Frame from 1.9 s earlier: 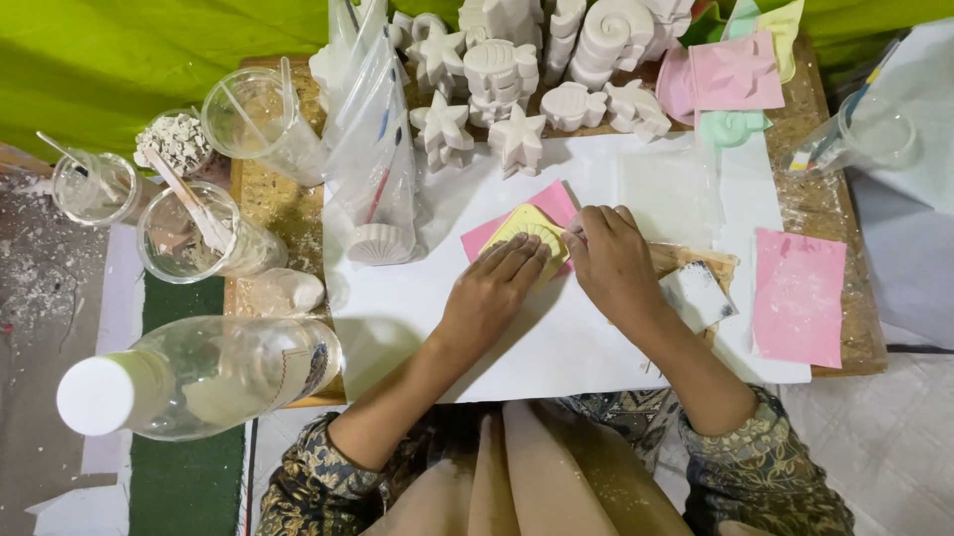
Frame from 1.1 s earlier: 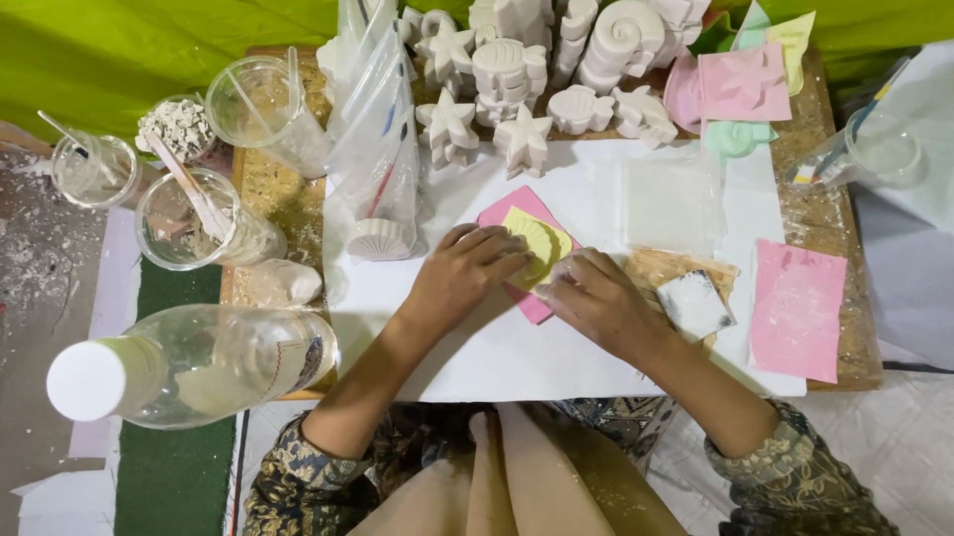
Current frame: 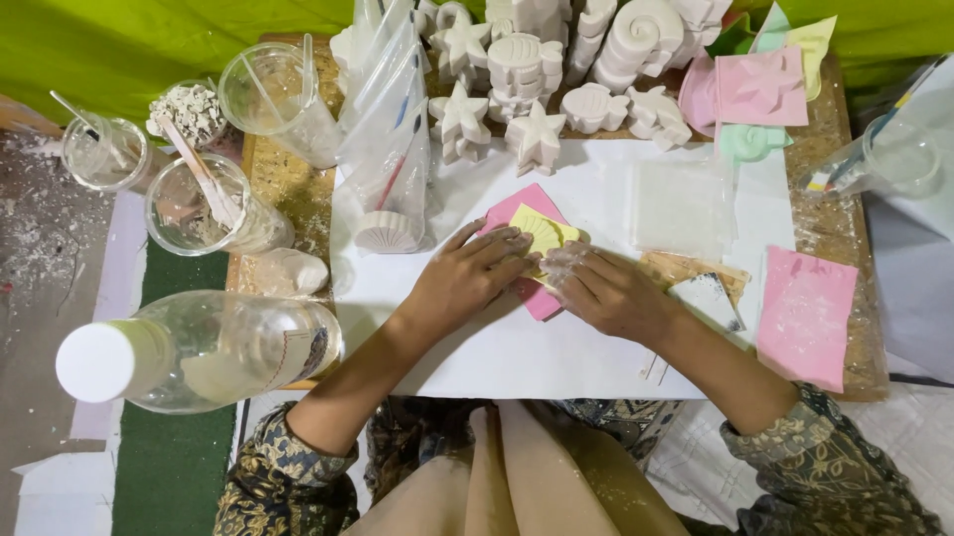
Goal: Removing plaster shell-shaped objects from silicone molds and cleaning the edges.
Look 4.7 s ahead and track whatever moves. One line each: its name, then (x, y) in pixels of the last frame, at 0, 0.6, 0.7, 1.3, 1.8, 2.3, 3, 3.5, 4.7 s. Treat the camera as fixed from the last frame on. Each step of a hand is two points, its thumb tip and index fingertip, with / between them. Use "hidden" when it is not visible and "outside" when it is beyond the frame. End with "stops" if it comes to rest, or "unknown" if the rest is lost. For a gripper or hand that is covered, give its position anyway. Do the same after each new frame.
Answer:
yellow silicone shell mold: (543, 238) (539, 239) (536, 238) (537, 241) (541, 236) (534, 226) (539, 207) (537, 203) (555, 181)
white plaster scallop shell: hidden hidden hidden (541, 268) (536, 265) (532, 258) (531, 249) stops
left hand: (531, 281)/(528, 266) (525, 276)/(523, 249) (523, 266)/(522, 241) (509, 257)/(515, 240) (516, 257)/(513, 219) (517, 293)/(519, 274) stops
right hand: (542, 287)/(558, 281) (546, 270)/(560, 258) (551, 257)/(562, 250) (541, 237)/(543, 243) (548, 234)/(538, 232) (552, 219)/(533, 203) (556, 176)/(551, 158) (551, 171)/(545, 155) (541, 180)/(564, 160)

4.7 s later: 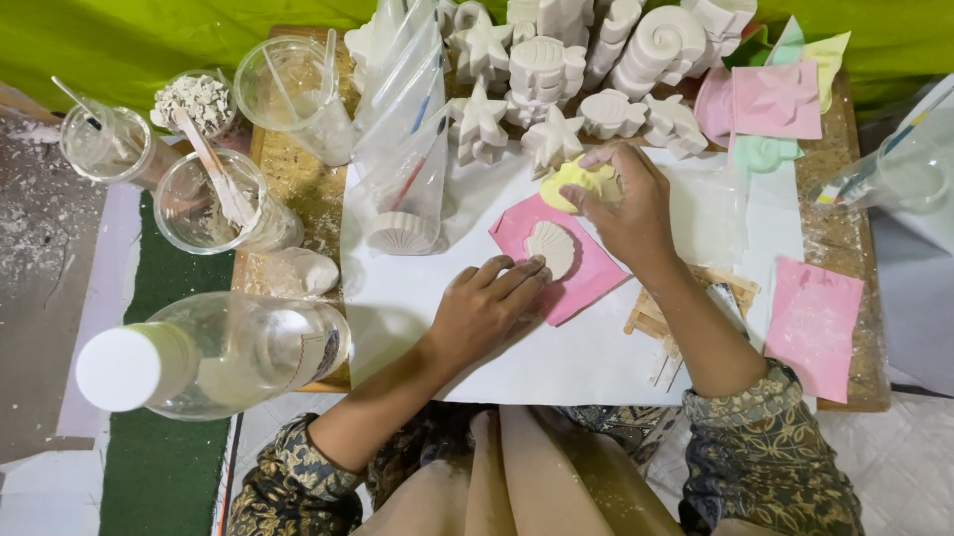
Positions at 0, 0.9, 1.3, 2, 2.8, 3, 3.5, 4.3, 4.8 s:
yellow silicone shell mold: (575, 186) (590, 235) (589, 236) (633, 266) (793, 242) stops
white plaster scallop shell: (550, 249) hidden hidden hidden (553, 245) (556, 246) (557, 263) (539, 226) (553, 198)
dusty grey sandpaper square: (723, 299) (723, 299) (723, 299) (723, 299) (723, 299) (723, 299) (723, 299) (724, 314) (724, 322)
left hand: (537, 300)/(542, 277) (574, 244)/(570, 222) (575, 234)/(569, 212) (604, 252)/(598, 240) (532, 271)/(550, 215) (527, 271)/(562, 220) (562, 299)/(557, 233) (530, 221)/(530, 215) (550, 215)/(537, 182)
right hand: (563, 185)/(586, 166) (631, 203)/(623, 191) (611, 245)/(611, 216) (639, 303)/(644, 248) (816, 242)/(842, 228) (804, 244)/(870, 207) (731, 272)/(746, 241) (680, 282)/(706, 247) (683, 321)/(742, 272)

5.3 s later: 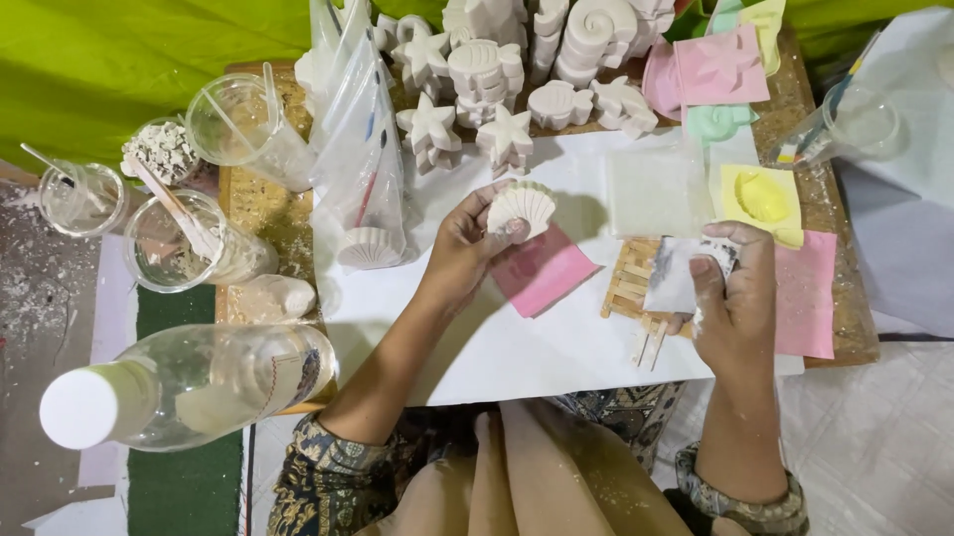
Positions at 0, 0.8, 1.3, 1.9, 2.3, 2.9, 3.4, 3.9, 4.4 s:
white plaster scallop shell: (520, 211) (502, 209) (499, 206) (502, 205) (499, 205) (499, 209) (500, 207) (506, 222) (540, 201)
dusty grey sandpaper square: (689, 275) (541, 214) (531, 213) (573, 191) (542, 210) (552, 217) (578, 196) hidden hidden
left hand: (523, 232)/(518, 193) (490, 206)/(507, 204) (489, 196)/(508, 200) (483, 200)/(505, 192) (489, 205)/(500, 186) (495, 206)/(502, 171) (510, 222)/(481, 175) (526, 240)/(484, 172) (499, 201)/(501, 174)
right hand: (702, 253)/(709, 238) (545, 206)/(525, 194) (539, 209)/(519, 200) (571, 191)/(580, 172) (547, 197)/(528, 199) (548, 213)/(545, 210) (580, 201)/(585, 150) (512, 226)/(500, 192) (525, 215)/(558, 151)

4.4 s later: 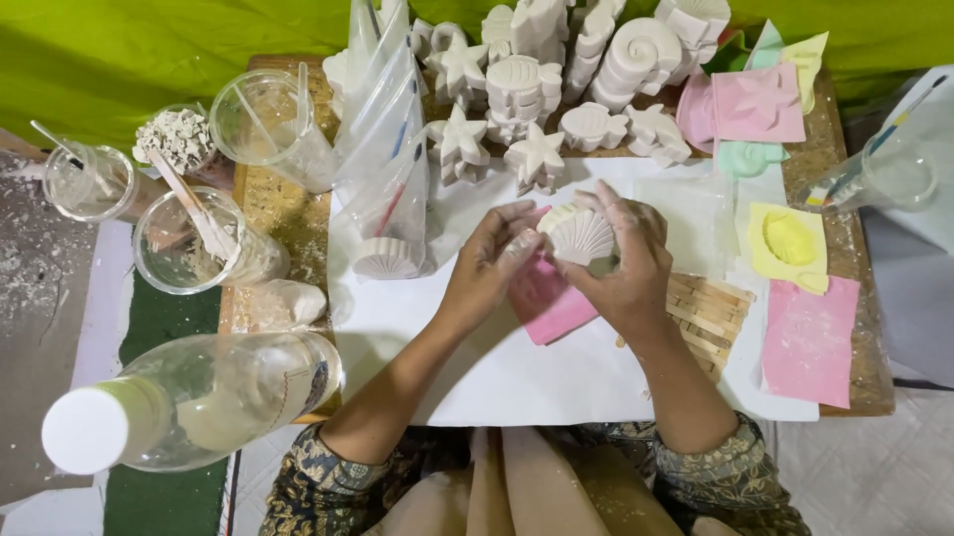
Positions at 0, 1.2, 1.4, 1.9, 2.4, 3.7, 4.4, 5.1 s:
white plaster scallop shell: (575, 234) (741, 70) (741, 9) outside outside (530, 206) stops
white plaster scallop shell: (695, 10) (695, 10) (695, 10) hidden hidden (694, 4) (660, 149) (549, 256)
left hand: (535, 231)/(536, 200) (512, 233)/(536, 227) (526, 241)/(544, 233) (528, 233)/(542, 225) (523, 229)/(536, 221) (520, 226)/(527, 209) (508, 215)/(512, 204) (518, 217)/(520, 202)
right hand: (557, 245)/(601, 185) (715, 102)/(775, 45) (713, 38)/outside (691, 8)/outside (699, 14)/outside (690, 31)/outside (666, 191)/(694, 119) (554, 270)/(585, 196)

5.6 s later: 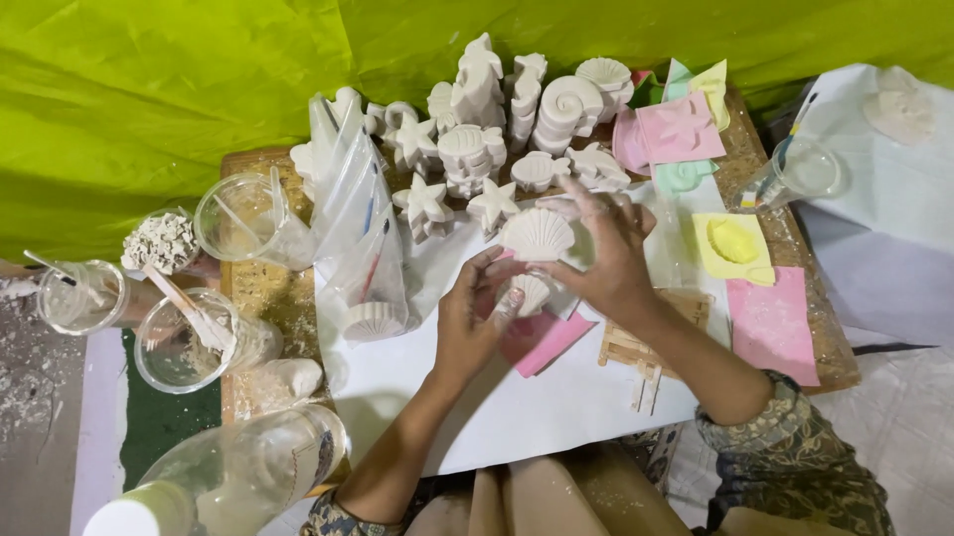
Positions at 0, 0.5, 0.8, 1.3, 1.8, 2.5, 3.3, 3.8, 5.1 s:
white plaster scallop shell: (535, 235) (635, 54) (621, 55) (612, 64) stops
white plaster scallop shell: (525, 293) (527, 295) (527, 293) (527, 293) (529, 293) (503, 271) (505, 275) (500, 274) (476, 268)
dusty grey sandpaper square: (557, 285) (557, 285) (557, 285) (557, 285) (557, 285) (557, 285) (557, 285) (557, 285) (538, 252)
left hand: (523, 292)/(502, 250) (542, 333)/(515, 262) (537, 321)/(508, 252) (537, 322)/(507, 253) (539, 323)/(509, 251) (522, 298)/(473, 238) (482, 268)/(488, 249) (486, 274)/(486, 246) (465, 263)/(481, 260)
right hand: (528, 262)/(562, 177) (625, 72)/(669, 17) (617, 73)/(654, 22) (611, 78)/(648, 33) (615, 84)/(652, 41) (686, 181)/(694, 143) (649, 346)/(683, 293) (555, 315)/(578, 273) (530, 257)/(548, 267)

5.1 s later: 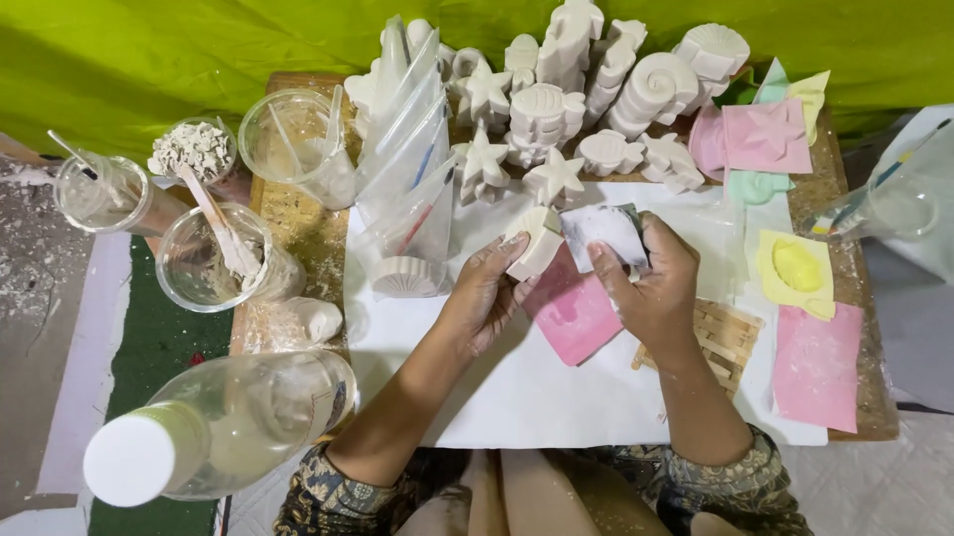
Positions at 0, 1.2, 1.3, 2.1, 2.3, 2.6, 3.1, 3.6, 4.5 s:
dusty grey sandpaper square: (604, 238) (577, 255) (604, 239) (608, 248) (585, 261) (618, 245) (612, 257) (606, 258) (596, 268)
right hand: (599, 241)/(615, 256) (572, 255)/(592, 274) (603, 243)/(615, 261) (604, 252)/(620, 270) (590, 263)/(607, 277) (618, 248)/(629, 260) (608, 252)/(616, 259) (604, 253)/(610, 258) (591, 258)/(592, 261)

